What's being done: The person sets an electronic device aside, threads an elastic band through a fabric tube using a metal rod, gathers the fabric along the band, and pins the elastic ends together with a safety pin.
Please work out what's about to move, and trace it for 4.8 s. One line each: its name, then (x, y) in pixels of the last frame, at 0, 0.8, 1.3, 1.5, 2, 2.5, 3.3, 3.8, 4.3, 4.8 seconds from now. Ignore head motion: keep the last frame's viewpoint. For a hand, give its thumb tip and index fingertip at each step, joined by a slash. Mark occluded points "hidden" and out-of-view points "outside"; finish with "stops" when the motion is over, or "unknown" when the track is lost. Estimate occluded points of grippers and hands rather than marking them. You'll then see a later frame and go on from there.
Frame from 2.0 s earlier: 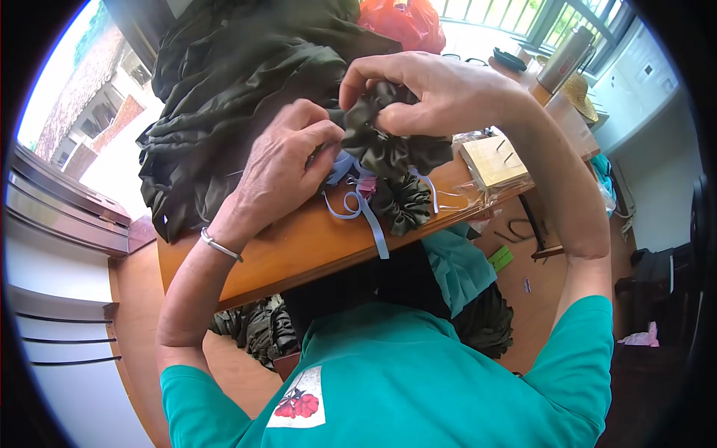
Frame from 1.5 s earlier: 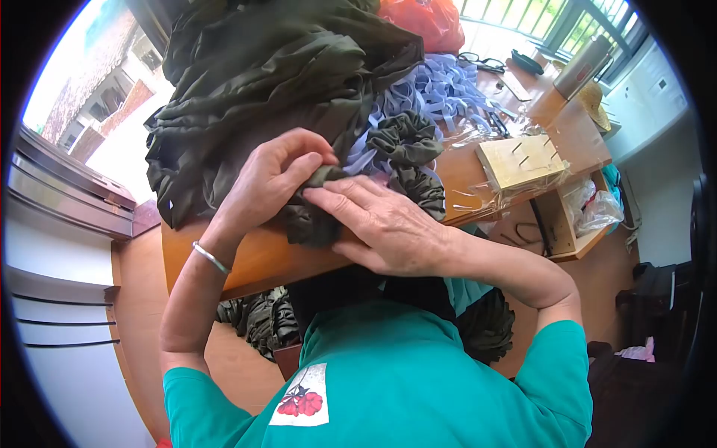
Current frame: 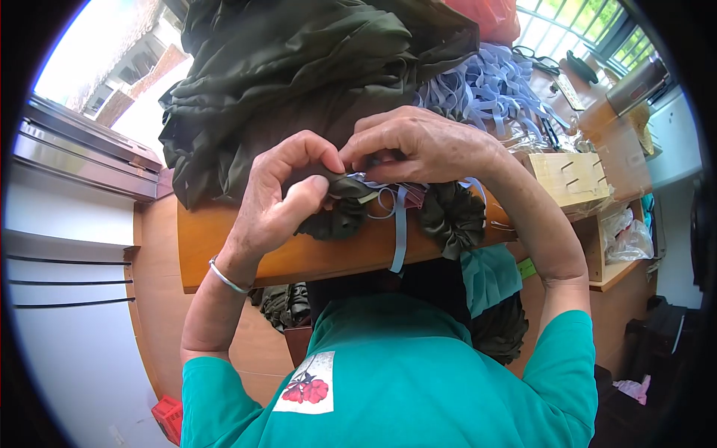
dark green gathered fabric tube: (334, 211) (325, 198) (317, 214) (313, 222) (321, 213) (335, 209) (339, 211) (343, 213) (335, 206) (332, 206)
light blue elastic band: (367, 183) (355, 159) (344, 167) (346, 173) (346, 170) (347, 161) (363, 177) (340, 165) (336, 166) (344, 169)
thin metal threading rod: hidden (343, 143) (345, 149) hidden hidden hidden (340, 150) (337, 162) (340, 161) (343, 159)
left hand: (318, 185)/(333, 173) (331, 161)/(332, 158) (319, 160)/(324, 174) (320, 159)/(324, 180) (329, 161)/(333, 166) (335, 163)/(335, 165) (342, 161)/(339, 162) (345, 172)/(336, 165) (327, 164)/(335, 168) (320, 149)/(325, 167)
right hand: (368, 179)/(347, 170) (354, 148)/(349, 141) (355, 153)/(347, 135) (363, 157)/(343, 144) (356, 150)/(336, 135) (346, 141)/(331, 135) (347, 145)/(335, 144) (348, 162)/(339, 160) (350, 166)/(343, 157) (349, 164)/(339, 150)

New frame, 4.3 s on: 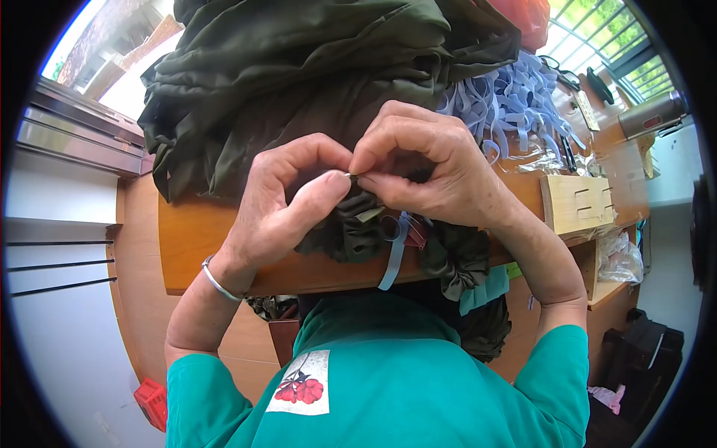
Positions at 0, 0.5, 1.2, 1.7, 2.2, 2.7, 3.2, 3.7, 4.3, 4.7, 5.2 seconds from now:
dark green gathered fabric tube: (350, 227) (343, 225) (351, 220) (336, 223) (354, 245) (340, 240) (349, 245) (345, 251) (330, 245) (341, 230) (347, 264)
light blue elastic band: (353, 178) (362, 181) (375, 186) (374, 187) (396, 213) (367, 201) (372, 180) (383, 169) (413, 185) (407, 187) (406, 199)
thin metal threading rod: (359, 172) (361, 169) (383, 131) (398, 106) hidden hidden hidden hidden hidden hidden hidden
left hand: (344, 177)/(350, 178) (334, 155)/(337, 174) (351, 178)/(350, 167) (338, 160)/(347, 166) (344, 201)/(359, 206) (341, 176)/(354, 180) (365, 197)/(370, 194) (358, 192)/(373, 205) (337, 190)/(358, 210) (354, 179)/(369, 191) (369, 211)/(383, 230)
right hand: (370, 178)/(363, 168) (366, 174)/(359, 159) (372, 149)/(362, 131) (460, 66)/(437, 46) (541, 85)/(529, 70) (384, 196)/(392, 162) (391, 176)/(402, 172) (400, 204)/(394, 168) (459, 171)/(455, 156) (446, 183)/(450, 165) (433, 190)/(432, 174)

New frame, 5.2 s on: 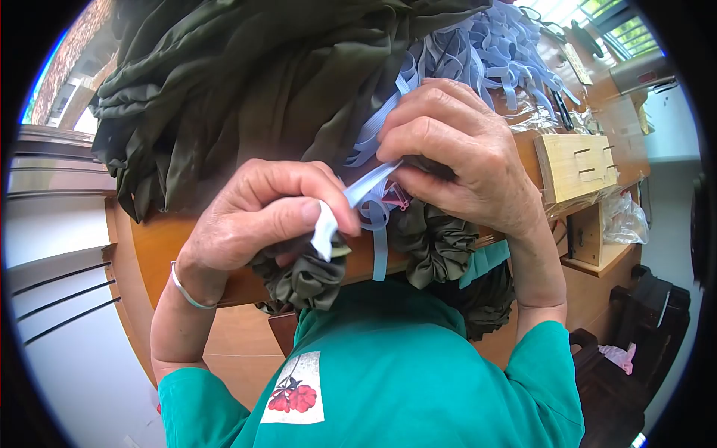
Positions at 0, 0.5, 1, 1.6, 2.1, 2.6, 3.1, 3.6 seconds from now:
dark green gathered fabric tube: (303, 274) (236, 263) (303, 235) (300, 234) (282, 258) (273, 254) (303, 256) (310, 246)
light blue elastic band: (367, 184) (298, 169) (358, 164) (346, 166) (326, 185) (360, 181) (371, 185) (372, 179)
left hand: (318, 209)/(343, 226) (182, 191)/(228, 223) (268, 187)/(299, 211) (271, 179)/(299, 209) (268, 185)/(302, 216) (272, 199)/(313, 225) (310, 202)/(343, 212) (338, 187)/(357, 177)
right hand: (404, 166)/(397, 149) (426, 143)/(427, 128) (429, 146)/(431, 128) (423, 149)/(406, 132) (360, 161)/(347, 151) (417, 151)/(411, 153) (400, 157)/(400, 161) (398, 159)/(402, 165)

